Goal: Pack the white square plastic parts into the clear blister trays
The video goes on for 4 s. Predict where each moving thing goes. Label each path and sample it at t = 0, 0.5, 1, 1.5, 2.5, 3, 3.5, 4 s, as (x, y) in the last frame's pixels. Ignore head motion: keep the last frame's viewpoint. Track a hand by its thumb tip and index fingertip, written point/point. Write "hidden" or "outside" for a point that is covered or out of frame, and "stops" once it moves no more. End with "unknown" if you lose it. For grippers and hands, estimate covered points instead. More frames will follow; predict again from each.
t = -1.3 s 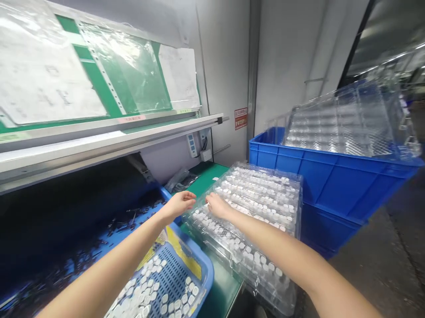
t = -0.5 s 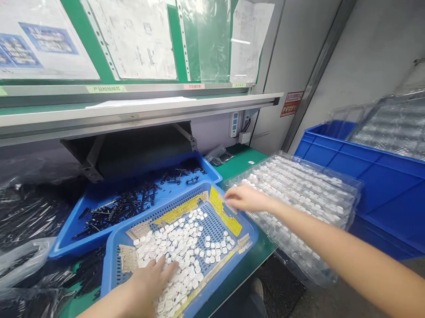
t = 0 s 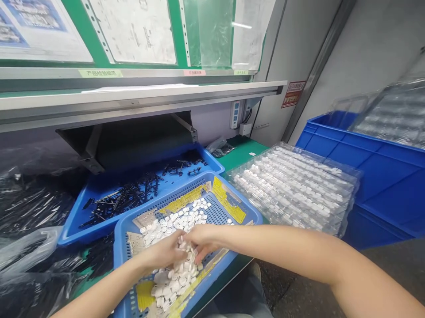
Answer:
handful of white square parts: (182, 244) (175, 236) (175, 237) (176, 239) (175, 241) (181, 247) (178, 237) (177, 242)
left hand: (188, 250)/(190, 238) (182, 228)/(182, 225) (181, 228)/(183, 225) (182, 230)/(184, 227) (181, 229)/(189, 220) (185, 229)/(190, 217) (180, 220)/(186, 218) (184, 219)/(183, 228)

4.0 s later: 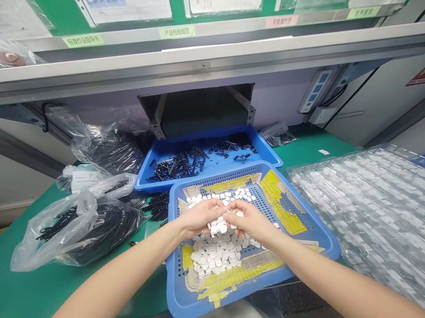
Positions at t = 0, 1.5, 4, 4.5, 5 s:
handful of white square parts: (218, 224) (220, 209) hidden (217, 213) (227, 207)
handful of white square parts: (238, 215) (253, 215) (404, 245) hidden hidden
left hand: (228, 205)/(224, 212) (222, 209)/(225, 201) unknown
right hand: (222, 213)/(227, 212) (246, 203)/(245, 206) (414, 269)/(386, 244) unknown

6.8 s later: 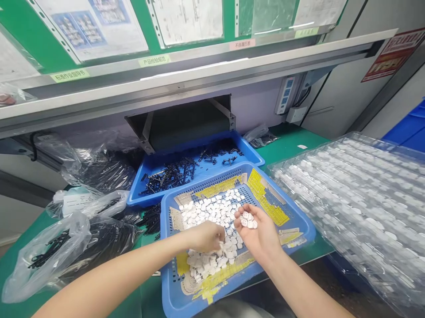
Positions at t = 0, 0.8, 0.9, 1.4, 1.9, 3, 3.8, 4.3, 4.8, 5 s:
handful of white square parts: (248, 221) (240, 224) (244, 222) (233, 228) (234, 229) (234, 219) (299, 169) (280, 175) hidden hidden
few white square parts: (220, 242) (218, 222) (216, 221) (218, 212) (220, 217) (221, 213) hidden hidden hidden hidden
left hand: (219, 246)/(223, 243) (223, 220)/(225, 215) (221, 218)/(223, 215) (224, 205)/(221, 207) (226, 205)/(223, 214) (236, 205)/(230, 204) (212, 236)/(212, 237) (214, 235)/(220, 228) (213, 242)/(224, 209) (211, 245)/(218, 210)
right hand: (247, 206)/(247, 207) (236, 204)/(235, 212) (241, 202)/(242, 211) (226, 208)/(226, 212) (228, 210)/(229, 215) (231, 199)/(223, 203) (291, 167)/(288, 170) (287, 180)/(283, 175) (260, 209)/(250, 201) (238, 230)/(231, 209)

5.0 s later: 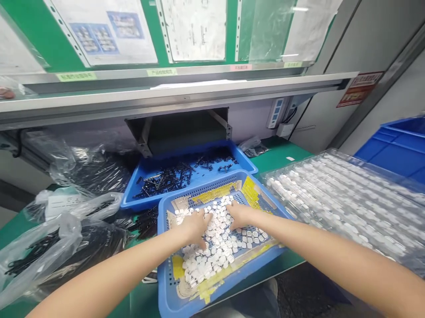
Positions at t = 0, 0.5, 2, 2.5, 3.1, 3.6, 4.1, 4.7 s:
handful of white square parts: hidden (213, 225) hidden (218, 218) (222, 218) (217, 215) stops
left hand: (204, 251)/(212, 215) (211, 222)/(214, 215) unknown
right hand: (232, 235)/(225, 215) (207, 211)/(203, 220) unknown

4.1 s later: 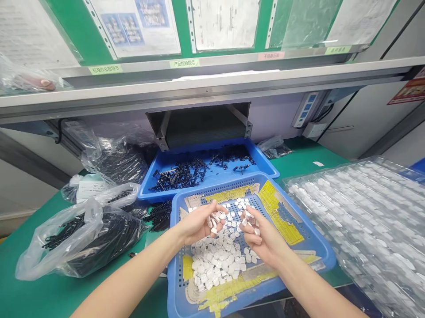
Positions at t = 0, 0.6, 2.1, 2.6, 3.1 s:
handful of white square parts: (232, 221) (231, 219) (230, 224) (288, 212) (364, 248)
left hand: (218, 201)/(227, 213) (231, 217)/(239, 214) (228, 223)/(235, 218) (289, 216)/(301, 210) (372, 251)/(392, 255)
right hand: (246, 207)/(250, 215) (237, 214)/(236, 213) (228, 231)/(224, 221) (286, 217)/(279, 201) (364, 259)/(352, 244)

